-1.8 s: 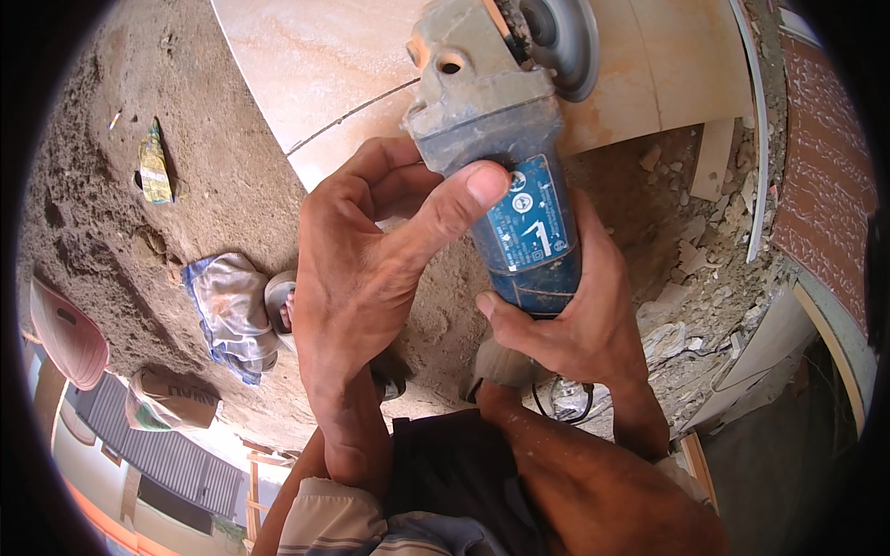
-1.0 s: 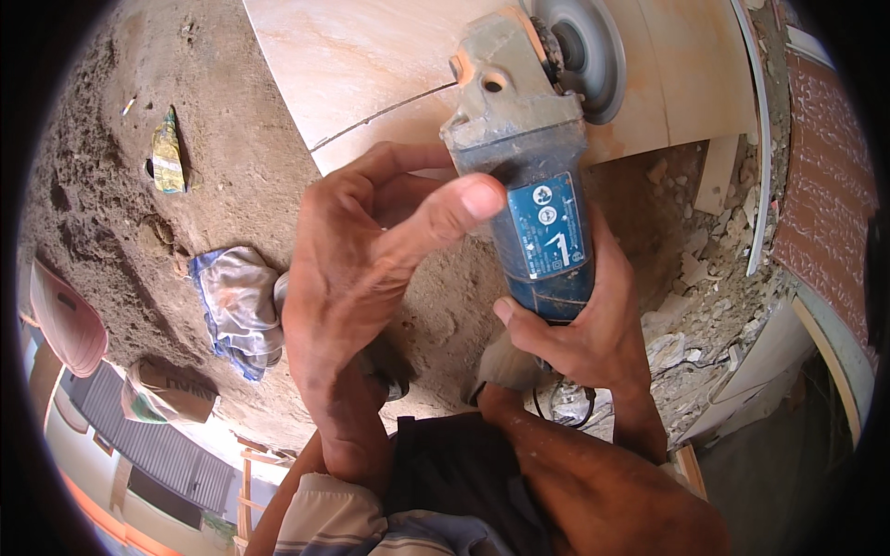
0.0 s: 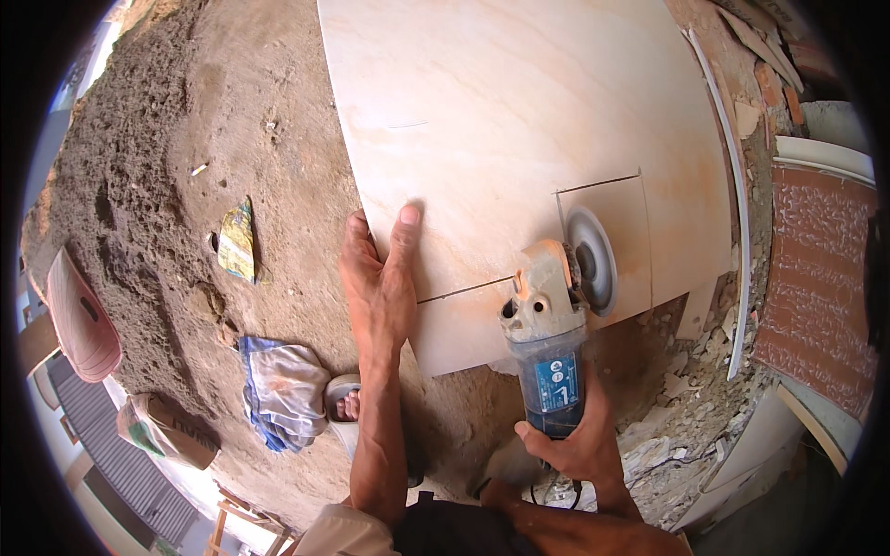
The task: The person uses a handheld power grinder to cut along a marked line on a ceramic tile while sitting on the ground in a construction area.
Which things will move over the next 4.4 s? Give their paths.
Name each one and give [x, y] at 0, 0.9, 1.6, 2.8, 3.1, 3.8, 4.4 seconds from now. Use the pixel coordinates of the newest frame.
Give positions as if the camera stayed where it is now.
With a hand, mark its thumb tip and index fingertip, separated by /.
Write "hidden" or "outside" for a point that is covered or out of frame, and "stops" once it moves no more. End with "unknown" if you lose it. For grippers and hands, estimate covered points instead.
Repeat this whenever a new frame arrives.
blue and grey angle grinder: [552, 342] [550, 335] [552, 329] [549, 317] [547, 314] [546, 309] [539, 311]
right hand: [521, 430]/[551, 369] [519, 426]/[552, 360] [517, 421]/[552, 352] [516, 411]/[549, 343] [515, 407]/[548, 341] [513, 401]/[545, 343] [514, 408]/[545, 348]

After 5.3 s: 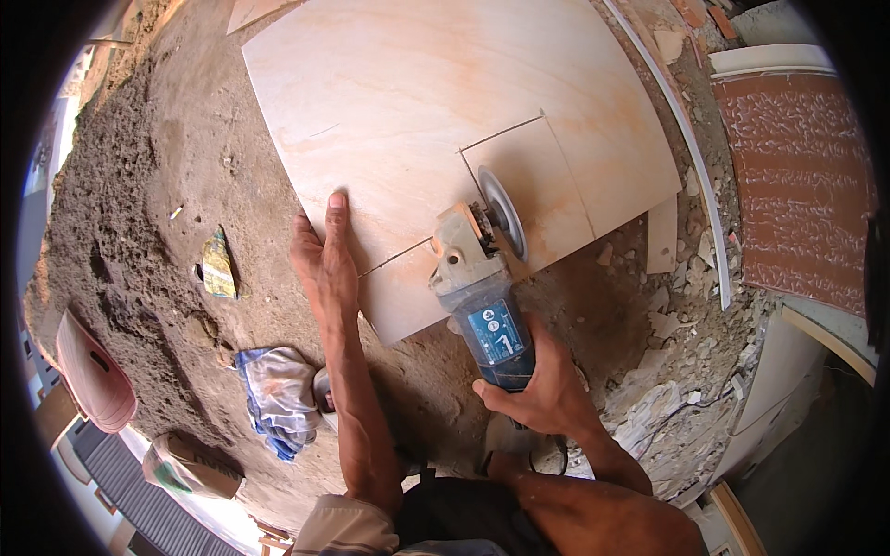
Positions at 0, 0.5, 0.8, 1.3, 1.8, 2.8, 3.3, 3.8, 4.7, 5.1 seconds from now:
blue and grey angle grinder: [481, 289] [485, 294] [491, 296] [498, 299] [501, 300] [501, 297] [501, 299] [501, 304] [497, 296] [497, 296]
left hand: [338, 195]/[329, 193] [340, 192]/[333, 195] [340, 192]/[337, 200] [341, 195]/[341, 206] stops

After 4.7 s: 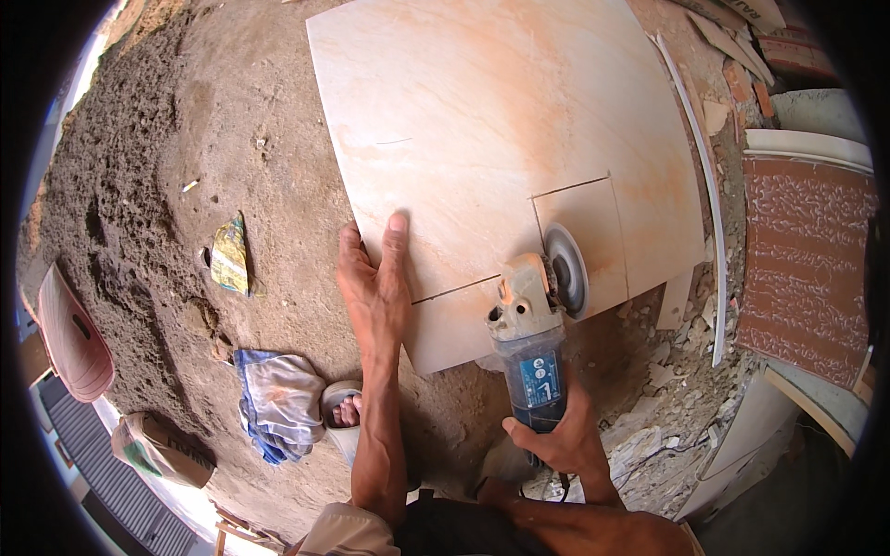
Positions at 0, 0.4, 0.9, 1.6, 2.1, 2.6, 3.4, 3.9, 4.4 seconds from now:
blue and grey angle grinder: [531, 339] [531, 339] [532, 338] [530, 335] [529, 334] [529, 332] [526, 329] [525, 326] [523, 322]

